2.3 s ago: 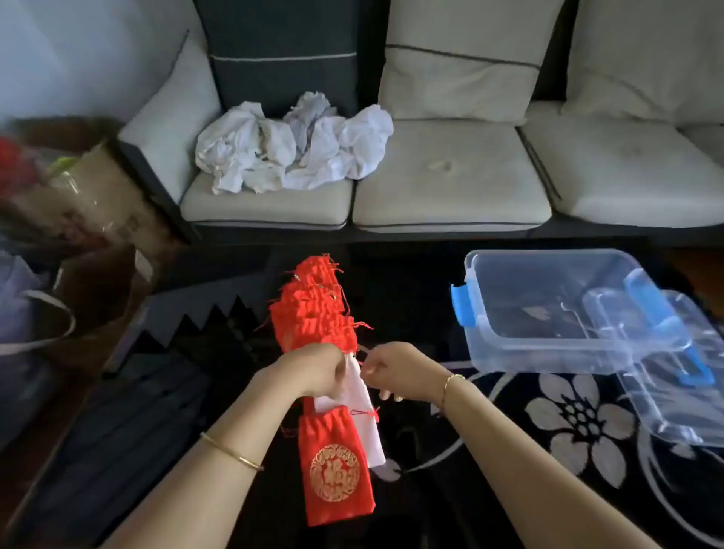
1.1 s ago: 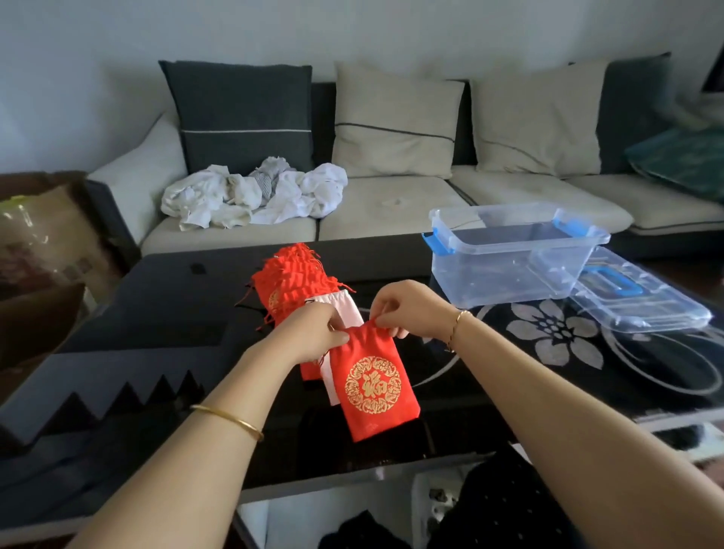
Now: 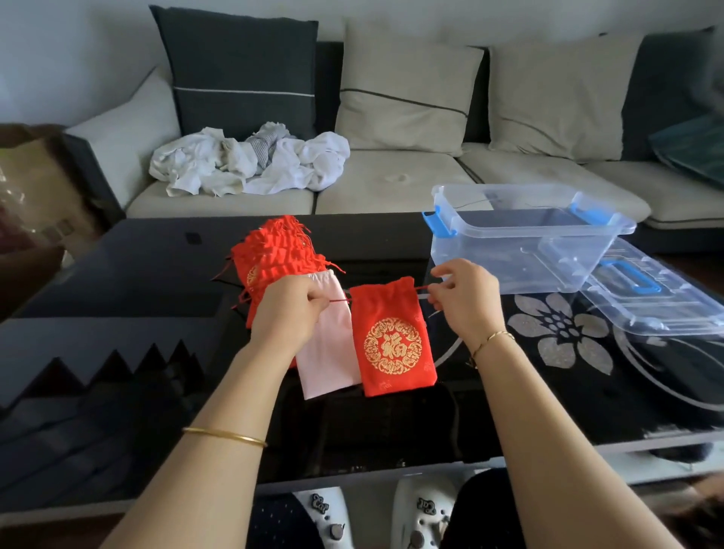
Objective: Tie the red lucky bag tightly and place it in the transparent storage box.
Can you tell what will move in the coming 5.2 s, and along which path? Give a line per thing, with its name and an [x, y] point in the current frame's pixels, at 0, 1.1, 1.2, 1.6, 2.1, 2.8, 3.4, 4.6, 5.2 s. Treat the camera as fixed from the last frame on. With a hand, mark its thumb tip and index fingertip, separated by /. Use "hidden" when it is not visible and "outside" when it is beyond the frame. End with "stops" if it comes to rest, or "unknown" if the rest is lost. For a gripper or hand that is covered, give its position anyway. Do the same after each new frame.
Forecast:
red drawstring pouch with gold emblem: [391, 338] [408, 320] [430, 327] [421, 332] [419, 337] [398, 346] [418, 328] [409, 321] [410, 313]
left hand: [317, 294]/[310, 313] [396, 233]/[416, 241] [418, 262]/[426, 260] [416, 260]/[421, 270] [400, 269]/[410, 256] [399, 260]/[410, 238] [394, 259]/[401, 238] [376, 249]/[378, 267] [362, 248]/[381, 273]
right hand: [436, 277]/[434, 269] [442, 215]/[430, 236] [432, 212]/[421, 235] [429, 233]/[404, 260] [412, 261]/[409, 286] [400, 270]/[386, 278] [423, 245]/[418, 274] [440, 255]/[439, 273] [444, 264]/[440, 271]

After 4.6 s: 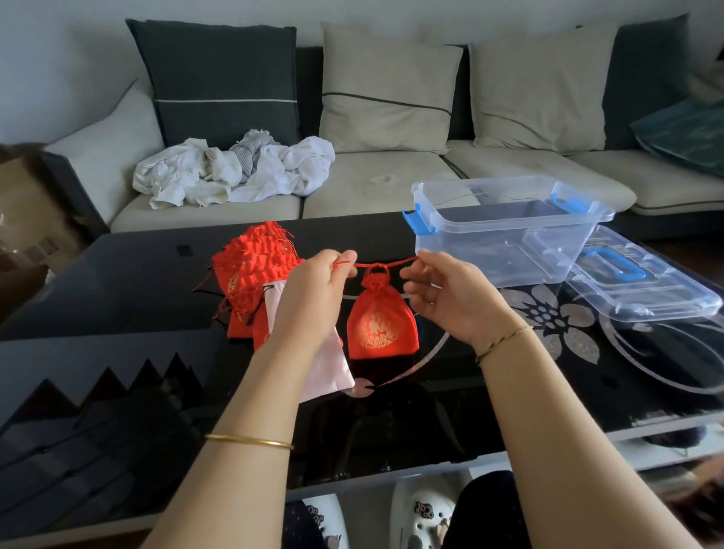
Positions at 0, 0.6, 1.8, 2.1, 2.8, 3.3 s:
left hand: [349, 249]/[354, 268] [336, 249]/[355, 273] [364, 269]/[370, 271] [359, 270]/[366, 262] [384, 282]/[383, 275] [364, 265]/[367, 272]
right hand: [415, 252]/[414, 270] [421, 261]/[417, 268] [375, 281]/[373, 274] [378, 276]/[370, 277] [386, 282]/[377, 289] [400, 262]/[394, 265]

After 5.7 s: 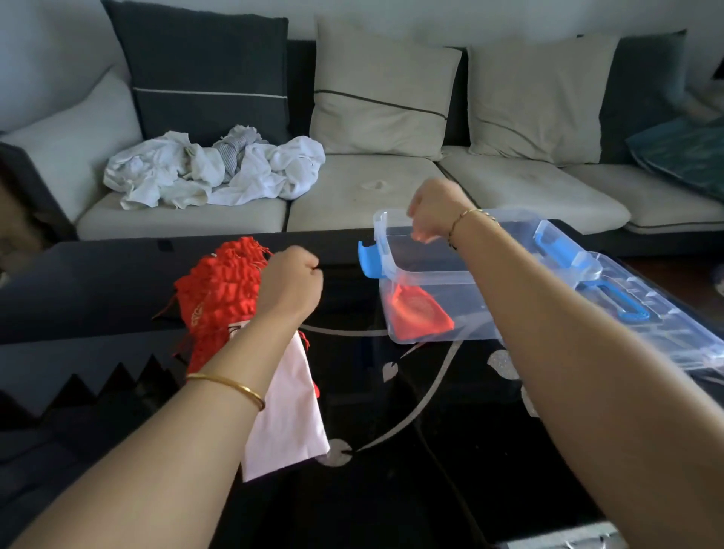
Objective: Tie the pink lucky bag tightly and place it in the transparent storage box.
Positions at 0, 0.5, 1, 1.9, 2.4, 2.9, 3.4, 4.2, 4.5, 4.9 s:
pink drawstring pouch: [285, 405] [287, 416] [356, 406] [367, 402] [321, 367] [335, 409] [344, 399] [362, 412] [362, 437] [360, 435]
left hand: [310, 274]/[322, 274] [266, 328]/[266, 331] [325, 324]/[336, 321] [311, 315]/[313, 329] [274, 269]/[275, 297] [373, 333]/[377, 337] [349, 314]/[368, 330] [338, 332]/[359, 322] [337, 325]/[361, 307] [344, 313]/[357, 278]
right hand: [416, 221]/[410, 220] [307, 369]/[318, 345] [376, 328]/[355, 309] [435, 310]/[431, 318] [426, 317]/[417, 314] [392, 271]/[384, 286] [367, 325]/[353, 334] [373, 323]/[355, 322] [354, 324]/[351, 340] [353, 320]/[350, 332]

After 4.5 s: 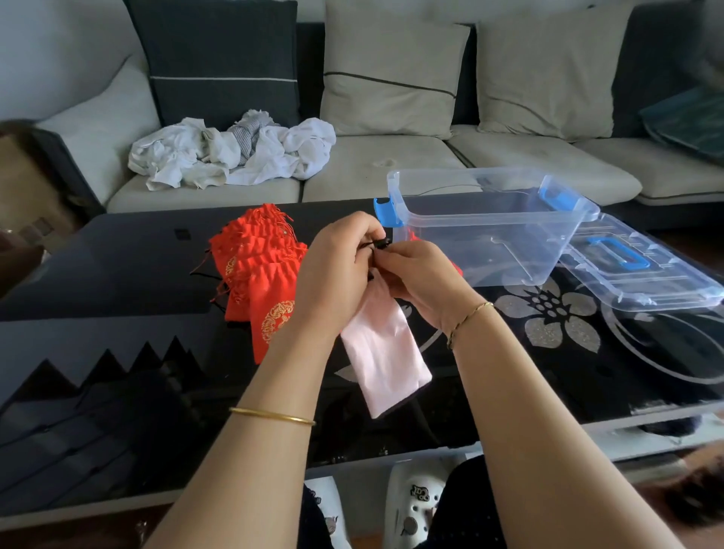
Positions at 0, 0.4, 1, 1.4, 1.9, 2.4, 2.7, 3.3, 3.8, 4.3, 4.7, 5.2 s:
pink drawstring pouch: [382, 345] [381, 341] [372, 329] [358, 321] [348, 321] [359, 342] [375, 363] [384, 354] [374, 354] [375, 356] [366, 353] [358, 330]
left hand: [360, 253]/[379, 236] [365, 242]/[376, 210] [351, 238]/[348, 217] [337, 248]/[342, 242] [363, 238]/[370, 237] [383, 247]/[393, 249] [398, 259]/[404, 264] [372, 248]/[382, 256] [367, 247]/[372, 251] [360, 244]/[364, 247] [353, 247]/[358, 259] [353, 248]/[351, 228]
right hand: [374, 254]/[371, 272] [373, 251]/[370, 260] [401, 228]/[398, 243] [425, 234]/[414, 248] [409, 236]/[394, 247] [417, 226]/[410, 245] [403, 222]/[396, 244] [429, 242]/[421, 236] [393, 255]/[380, 253] [365, 267]/[367, 256] [362, 255]/[359, 252] [373, 244]/[369, 254]

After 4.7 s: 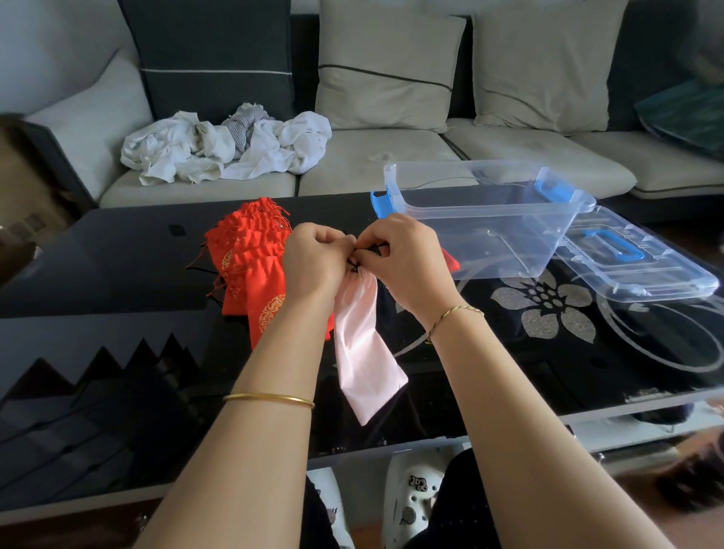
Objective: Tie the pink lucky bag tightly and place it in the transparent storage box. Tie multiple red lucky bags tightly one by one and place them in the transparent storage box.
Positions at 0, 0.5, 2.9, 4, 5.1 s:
pink drawstring pouch: [364, 345] [356, 322] [422, 227] stops
red drawstring pouch with gold emblem: [267, 300] [267, 300] hidden [290, 310] [371, 299]
left hand: [351, 239]/[356, 251] [351, 240]/[348, 220] [390, 169]/[407, 159] [268, 295]/[256, 295] [345, 250]/[361, 273]
right hand: [359, 247]/[357, 244] [370, 236]/[367, 246] [436, 216]/[442, 225] [306, 300]/[308, 311] [387, 277]/[385, 269]

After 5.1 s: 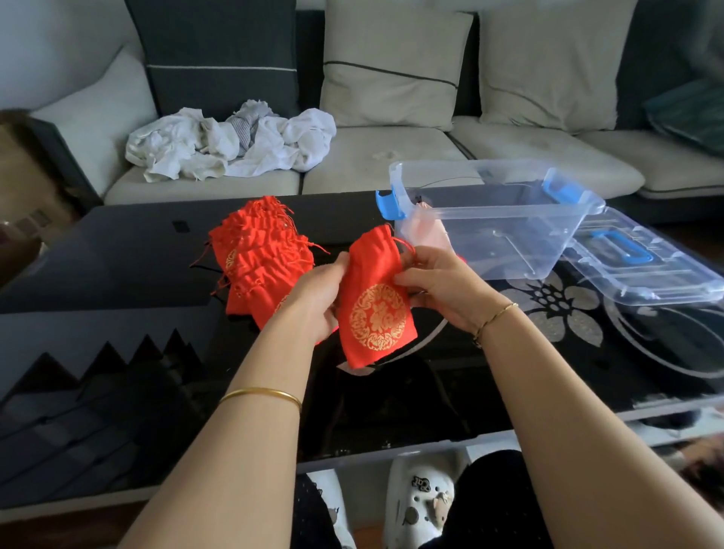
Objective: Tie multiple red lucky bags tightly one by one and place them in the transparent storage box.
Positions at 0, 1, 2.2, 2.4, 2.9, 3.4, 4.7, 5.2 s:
red drawstring pouch with gold emblem: [376, 301] [356, 292] [372, 280] [367, 281] [349, 287] [361, 311] [380, 328] [383, 291]
left hand: [349, 250]/[366, 274] [327, 244]/[333, 236] [308, 237]/[315, 240] [303, 236]/[321, 250] [288, 220]/[292, 233] [405, 245]/[404, 259] [368, 241]/[381, 212] [355, 226]/[371, 223]
right hand: [391, 279]/[390, 270] [401, 250]/[396, 260] [444, 250]/[435, 248] [443, 246]/[434, 257] [455, 243]/[445, 248] [397, 191]/[385, 216] [372, 261]/[362, 263] [424, 230]/[419, 239]

